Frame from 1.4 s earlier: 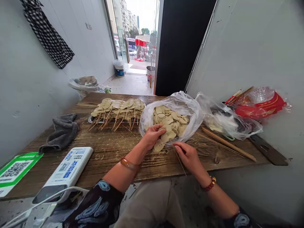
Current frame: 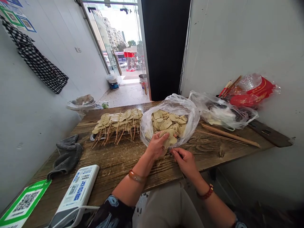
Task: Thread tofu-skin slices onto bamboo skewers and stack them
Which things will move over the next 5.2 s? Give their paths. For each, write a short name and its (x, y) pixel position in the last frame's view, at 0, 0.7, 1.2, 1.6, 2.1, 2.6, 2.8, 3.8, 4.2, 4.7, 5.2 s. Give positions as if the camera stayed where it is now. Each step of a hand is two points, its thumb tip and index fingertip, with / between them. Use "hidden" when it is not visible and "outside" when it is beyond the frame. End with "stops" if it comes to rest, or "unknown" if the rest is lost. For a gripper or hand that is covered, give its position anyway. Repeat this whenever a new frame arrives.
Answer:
bamboo skewer: (174, 154) (183, 160) (187, 161) (186, 159) (186, 159) (182, 156) (177, 151) (171, 154) stops
tofu-skin slice: (171, 141) (178, 142) (188, 140) (186, 140) (185, 140) (179, 143) (176, 145) (169, 151) (170, 150) stops
tofu-skin slice: (168, 134) (176, 135) (186, 133) (184, 133) (183, 133) (176, 136) (173, 139) (166, 145) stops
tofu-skin slice: hidden hidden hidden (171, 134) (172, 136) (165, 130) (163, 130) (155, 127) (157, 126) stops
left hand: (170, 134)/(173, 133) (168, 132)/(171, 131) (164, 136)/(167, 132) (168, 136)/(169, 132) (167, 136)/(168, 136) (164, 131)/(162, 129) (162, 131)/(160, 129) (154, 127)/(152, 126) (156, 129)/(155, 127) (155, 129)/(155, 127) (158, 130)/(158, 129)
right hand: (173, 152)/(170, 153) (179, 149)/(176, 151) (188, 147)/(183, 147) (186, 147)/(182, 147) (185, 147)/(181, 148) (181, 149)/(176, 150) (178, 151)/(174, 153) (173, 156)/(171, 161) (173, 155)/(172, 161) (173, 155)/(171, 161) (172, 154)/(171, 159)

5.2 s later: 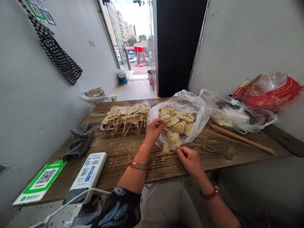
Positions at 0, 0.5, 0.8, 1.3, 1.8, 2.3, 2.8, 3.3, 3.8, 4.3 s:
tofu-skin slice: (166, 121) (166, 124) (165, 124) (166, 125) (166, 125) (168, 125) (168, 126) (174, 129) (172, 132) (171, 128)
left hand: (165, 125)/(165, 124) (164, 124)/(162, 123) (163, 123)/(161, 123) (164, 125)/(163, 124) (164, 125)/(162, 124) (165, 125)/(164, 124) (166, 125)/(164, 124) (174, 130)/(171, 129) (174, 130)/(174, 131) (173, 128)/(173, 127)
right hand: (178, 150)/(176, 154) (178, 151)/(176, 156) (178, 152)/(176, 156) (179, 152)/(177, 156) (179, 152)/(176, 155) (179, 151)/(176, 155) (179, 151)/(177, 156) (181, 149)/(178, 153) (181, 149)/(178, 153) (180, 148)/(175, 146)

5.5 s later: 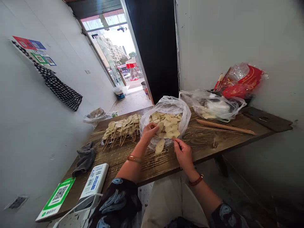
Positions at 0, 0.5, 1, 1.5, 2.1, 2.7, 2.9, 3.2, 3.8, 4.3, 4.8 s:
bamboo skewer: (175, 142) (171, 141) (171, 142) (172, 142) (172, 144) (172, 144) (171, 143) (169, 145) (166, 150) stops
tofu-skin slice: (172, 134) (169, 137) (170, 138) (170, 137) (170, 138) (170, 138) (169, 138) (166, 142) (163, 146) stops
tofu-skin slice: (171, 129) (167, 132) (168, 132) (168, 131) (168, 132) (167, 132) (167, 133) (163, 137) (160, 142) stops
tofu-skin slice: (171, 124) (165, 127) (166, 127) (166, 127) (165, 128) (165, 128) (165, 128) (160, 133) (156, 137) stops
tofu-skin slice: (160, 127) (156, 130) (158, 134) (159, 133) (157, 133) (156, 133) (152, 131) (150, 130) stops
left hand: (160, 128)/(157, 128) (156, 130)/(156, 129) (155, 136)/(158, 132) (157, 133)/(157, 134) (154, 134)/(155, 133) (153, 133)/(154, 133) (152, 132)/(151, 128) (149, 131)/(147, 124) (146, 129)/(147, 127) stops
right hand: (176, 143)/(172, 139) (172, 145)/(170, 142) (172, 145)/(171, 143) (172, 144)/(171, 142) (172, 145)/(171, 143) (172, 146)/(171, 142) (172, 146)/(171, 143) (170, 149)/(168, 146) (168, 152)/(166, 152) stops

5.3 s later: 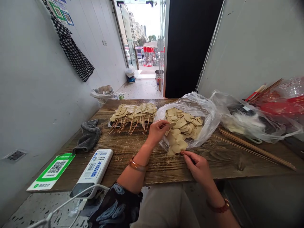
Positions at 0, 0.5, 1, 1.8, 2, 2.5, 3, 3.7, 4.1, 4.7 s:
left hand: (170, 127)/(170, 125) (168, 125)/(166, 123) (168, 126)/(167, 124) (169, 126)/(167, 126) (170, 128)/(168, 127) (172, 127)/(171, 129) (174, 129)/(171, 128) (171, 128)/(171, 128) (170, 129)/(173, 130) (166, 126)/(171, 125)

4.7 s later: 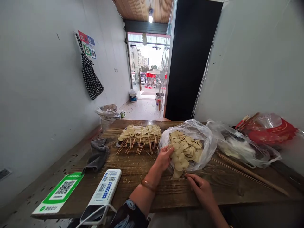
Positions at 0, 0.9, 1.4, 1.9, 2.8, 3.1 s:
bamboo skewer: (185, 173) (186, 172) (188, 172) (180, 164) stops
tofu-skin slice: (181, 165) (183, 165) (185, 163) (178, 157) stops
right hand: (188, 177)/(184, 175) (190, 175)/(186, 175) (191, 174)/(187, 173) (181, 166)/(178, 166) (182, 169)/(178, 167) (183, 169)/(178, 167)

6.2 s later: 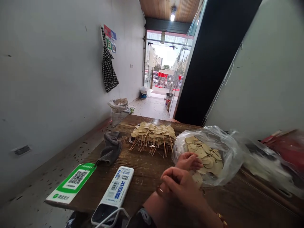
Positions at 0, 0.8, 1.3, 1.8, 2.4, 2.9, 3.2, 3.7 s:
bamboo skewer: hidden hidden hidden (258, 178) (215, 176) (215, 182) stops
right hand: (163, 178)/(162, 183) (251, 185)/(245, 180) (249, 184)/(246, 184) (265, 176)/(261, 174) (218, 178)/(212, 175) (216, 183)/(211, 181) stops

